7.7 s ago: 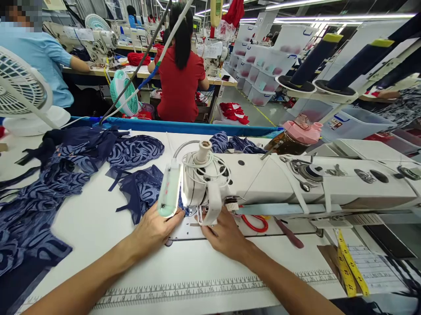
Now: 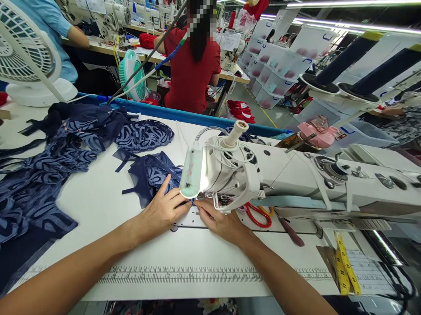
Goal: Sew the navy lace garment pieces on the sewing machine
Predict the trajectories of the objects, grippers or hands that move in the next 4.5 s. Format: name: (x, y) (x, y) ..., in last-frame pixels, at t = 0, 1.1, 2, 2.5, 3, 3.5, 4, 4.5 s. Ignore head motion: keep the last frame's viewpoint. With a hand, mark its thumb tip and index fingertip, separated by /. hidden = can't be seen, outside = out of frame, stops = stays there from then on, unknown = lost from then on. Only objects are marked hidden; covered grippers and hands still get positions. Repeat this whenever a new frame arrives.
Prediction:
navy lace garment piece: (153, 177) (154, 175) (154, 172) (152, 171) (152, 169) (152, 169) (150, 168) (154, 210)
left hand: (179, 205)/(192, 205) (181, 206)/(193, 207) (181, 204)/(194, 205) (182, 203)/(191, 205) (181, 200)/(191, 202) (179, 201)/(192, 200) (176, 193)/(180, 196) (186, 232)/(185, 239)

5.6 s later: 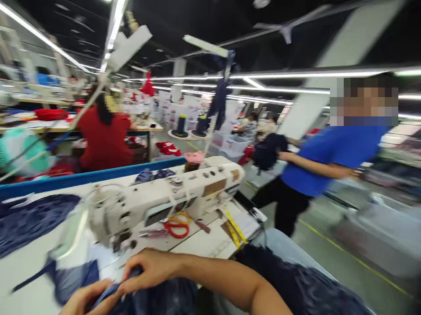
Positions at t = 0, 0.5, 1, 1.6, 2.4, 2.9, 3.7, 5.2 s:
navy lace garment piece: (125, 293) (103, 301) (81, 309) outside outside outside outside outside

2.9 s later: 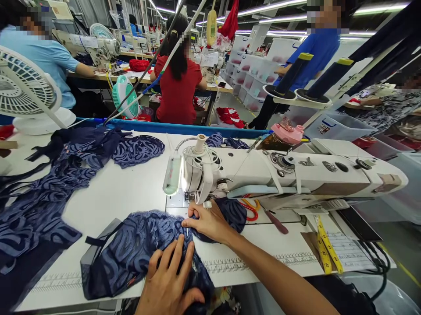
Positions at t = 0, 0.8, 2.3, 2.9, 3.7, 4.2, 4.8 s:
navy lace garment piece: (153, 247) (149, 249) (158, 277) (165, 268) (181, 273) (186, 272) (188, 273)
pink thread snips: (221, 202) (221, 202) (221, 202) (200, 215) (215, 225) (200, 245) (201, 248)
left hand: (202, 289)/(193, 245) (188, 248)/(191, 234) (145, 240)/(144, 246) (167, 232)/(166, 235) (178, 237)/(177, 238) (192, 239)/(189, 238) (194, 242)/(193, 240)
right hand: (183, 222)/(191, 217) (201, 216)/(196, 210) (162, 244)/(158, 246) (202, 214)/(195, 214) (222, 231)/(214, 232) (198, 248)/(203, 257) (199, 248)/(203, 257)

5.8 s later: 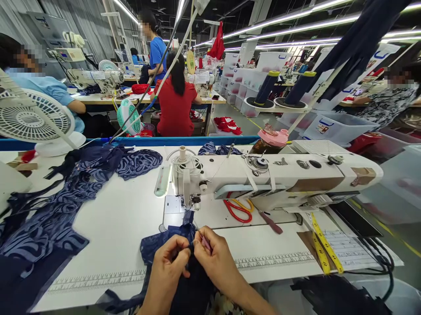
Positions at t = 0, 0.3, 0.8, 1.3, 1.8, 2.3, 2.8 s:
navy lace garment piece: (184, 267) (188, 270) (187, 274) (187, 272) (183, 267) (180, 262) (131, 286)
pink thread snips: (205, 242) (207, 243) (207, 257) (205, 252) (205, 243) (217, 219) (221, 222)
left hand: (192, 248)/(189, 254) (190, 241)/(188, 245) (192, 243)/(189, 244) (193, 244)/(191, 247) (195, 248)/(195, 256) (167, 246)/(169, 252) (121, 258)/(132, 261)
right hand: (195, 241)/(200, 248) (199, 248)/(202, 250) (197, 251)/(210, 266) (198, 247)/(206, 269) (196, 241)/(202, 251) (214, 223)/(218, 220) (137, 255)/(139, 263)

